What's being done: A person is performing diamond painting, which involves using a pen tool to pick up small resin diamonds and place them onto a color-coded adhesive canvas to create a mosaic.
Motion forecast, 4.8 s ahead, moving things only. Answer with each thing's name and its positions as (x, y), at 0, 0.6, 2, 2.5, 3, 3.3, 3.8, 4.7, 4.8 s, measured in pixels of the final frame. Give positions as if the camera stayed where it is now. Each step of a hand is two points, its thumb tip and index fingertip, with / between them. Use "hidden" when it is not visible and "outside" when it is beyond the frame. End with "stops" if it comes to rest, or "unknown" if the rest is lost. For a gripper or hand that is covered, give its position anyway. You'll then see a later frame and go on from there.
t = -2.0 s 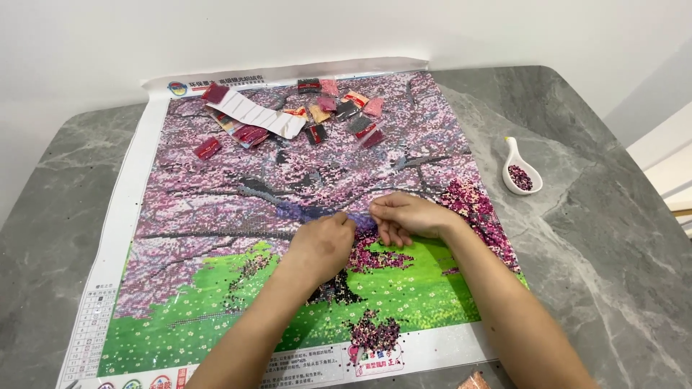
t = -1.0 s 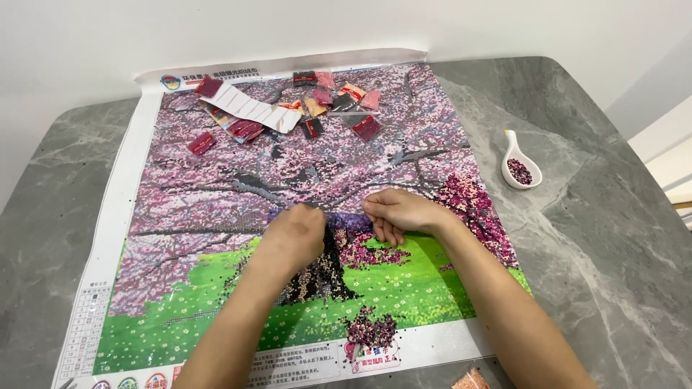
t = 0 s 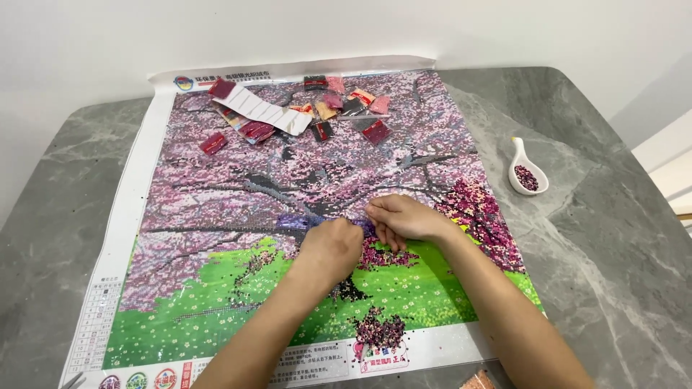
translucent white diamond painting pen: (355, 118) (355, 118) hidden hidden (337, 179) (324, 209) (325, 230) (340, 228) (344, 226)
purple plastic ruler: (360, 227) (364, 225) (367, 223) (373, 211) (376, 180) stops
left hand: (348, 242)/(347, 249) (367, 243)/(367, 246) (364, 124)/(365, 124) (372, 111)/(379, 100) (359, 179)/(359, 146) (359, 217)/(375, 211) (363, 236)/(381, 230) (369, 232)/(380, 227) (370, 234)/(380, 223)
right hand: (368, 210)/(374, 226) (379, 218)/(382, 230) (381, 221)/(380, 230) (387, 210)/(381, 218) (399, 181)/(398, 165) (400, 224)/(406, 203) (410, 247)/(429, 229) (419, 248)/(433, 238) (422, 251)/(434, 238)

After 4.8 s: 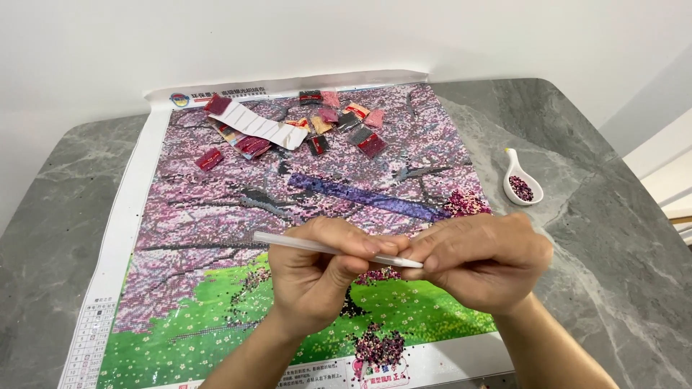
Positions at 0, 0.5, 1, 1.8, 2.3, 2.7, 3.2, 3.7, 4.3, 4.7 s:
translucent white diamond painting pen: (337, 250) (349, 246) (345, 247) (340, 248) (339, 250) (341, 250) (348, 253) (338, 242) (189, 274) (244, 273)
left hand: (363, 259)/(373, 248) (361, 253)/(361, 244) (358, 248)/(358, 243) (357, 249)/(357, 243) (358, 253)/(356, 246) (360, 253)/(353, 245) (360, 258)/(360, 247) (343, 241)/(350, 238) (228, 276)/(231, 258) (264, 284)/(260, 278)
right hand: (416, 274)/(428, 261) (413, 277)/(437, 250) (410, 286)/(430, 262) (409, 290)/(428, 264) (408, 289)/(429, 262) (405, 288)/(428, 263) (409, 292)/(428, 266) (412, 280)/(429, 248) (399, 186)/(398, 199) (398, 190)/(398, 193)

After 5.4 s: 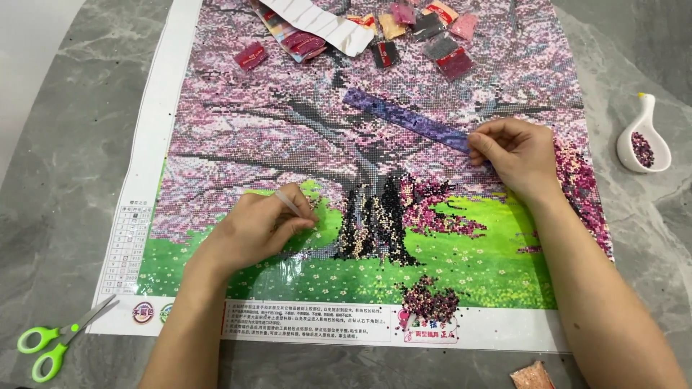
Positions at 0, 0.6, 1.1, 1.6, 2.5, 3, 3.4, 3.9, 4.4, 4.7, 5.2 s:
translucent white diamond painting pen: (295, 209) (293, 205) (302, 206) (314, 210) (314, 209) (310, 207) (298, 211) (298, 249) (309, 259) (317, 260) (319, 259)
left hand: (314, 220)/(310, 216) (312, 222)/(305, 213) (323, 221)/(317, 211) (332, 224)/(329, 215) (332, 223)/(329, 215) (330, 221)/(325, 213) (317, 223)/(313, 218) (324, 267)/(305, 253) (333, 257)/(332, 268) (343, 255)/(341, 270) (348, 256)/(343, 269)
right hand: (472, 136)/(474, 134) (470, 137)/(473, 137) (467, 138)/(470, 138) (466, 138)/(469, 138) (466, 138)/(468, 139) (467, 139)/(468, 140) (467, 140)/(469, 139) (465, 140)/(470, 137) (381, 257)/(391, 225) (379, 252)/(388, 230) (384, 249)/(387, 234)

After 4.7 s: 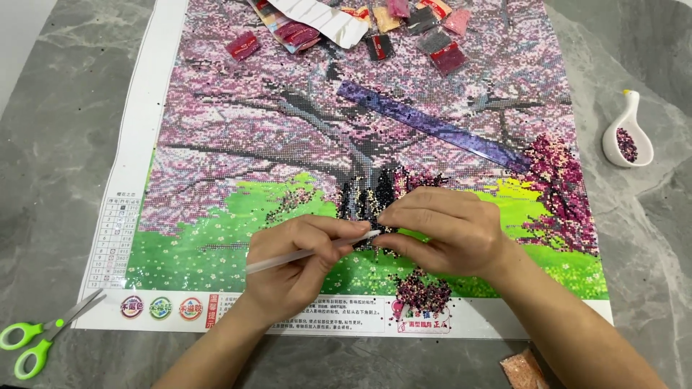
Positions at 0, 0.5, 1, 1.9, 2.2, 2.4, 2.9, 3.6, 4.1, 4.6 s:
translucent white diamond painting pen: (313, 251) (315, 249) (312, 228) (437, 167) (435, 169) (435, 168) (447, 163) stops
left hand: (339, 246)/(337, 260) (344, 246)/(339, 259) (338, 237)/(320, 234) (482, 217)/(463, 175) (480, 217)/(464, 180) (478, 213)/(462, 177) (479, 212)/(469, 172) (474, 205)/(463, 164) stops
right hand: (374, 243)/(383, 221) (380, 239)/(383, 225) (409, 246)/(403, 234) (514, 249)/(515, 231) (505, 248)/(514, 229) (507, 246)/(510, 228) (498, 253)/(506, 234) (497, 253)/(503, 231) (494, 250)/(501, 228) (494, 254)/(508, 229)

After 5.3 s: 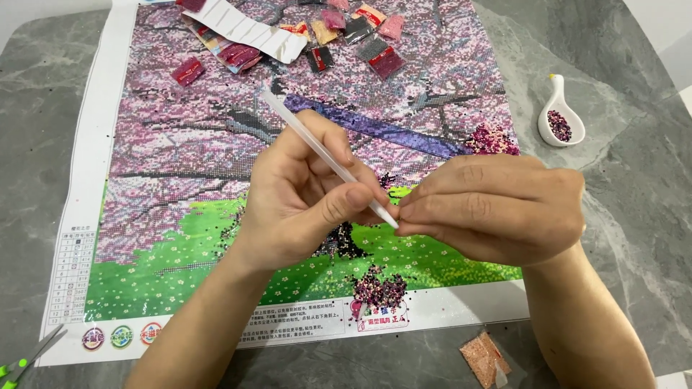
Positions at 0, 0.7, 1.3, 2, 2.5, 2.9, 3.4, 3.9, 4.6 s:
translucent white diamond painting pen: (330, 159) (333, 171) (368, 203) (363, 208) (366, 207) (369, 206) (361, 223) (356, 216) (314, 142)
left hand: (369, 190)/(347, 167) (375, 192)/(347, 173) (384, 236)/(387, 228) (365, 231)/(371, 229) (370, 233)/(374, 230) (390, 245)/(391, 233) (395, 276)/(391, 254) (396, 266)/(392, 245) (338, 155)/(334, 151)
right hand: (395, 232)/(401, 212) (413, 213)/(413, 201) (463, 148)/(481, 151) (463, 138)/(492, 136) (458, 148)/(481, 140) (448, 147)/(477, 142) (447, 156)/(471, 151) (437, 156)/(461, 151) (429, 111)/(432, 107)

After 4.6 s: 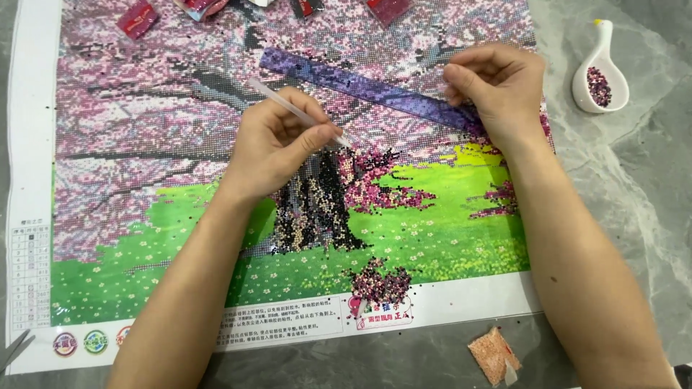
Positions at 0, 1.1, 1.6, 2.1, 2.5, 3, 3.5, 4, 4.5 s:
translucent white diamond painting pen: (301, 113) (317, 124) (319, 123) (319, 121) (317, 119) (315, 118) stops
left hand: (332, 130)/(327, 125) (344, 139)/(343, 133) (342, 138)/(340, 135) (341, 137)/(343, 130) (340, 137)/(341, 129) (337, 131)/(336, 122) (338, 132)/(336, 124) (339, 131)/(337, 124) (334, 128)/(332, 121)
right hand: (445, 68)/(450, 63) (428, 81)/(433, 74) (421, 81)/(421, 76) (374, 131)/(364, 136) (379, 132)/(366, 139) (384, 139)/(363, 149) stops

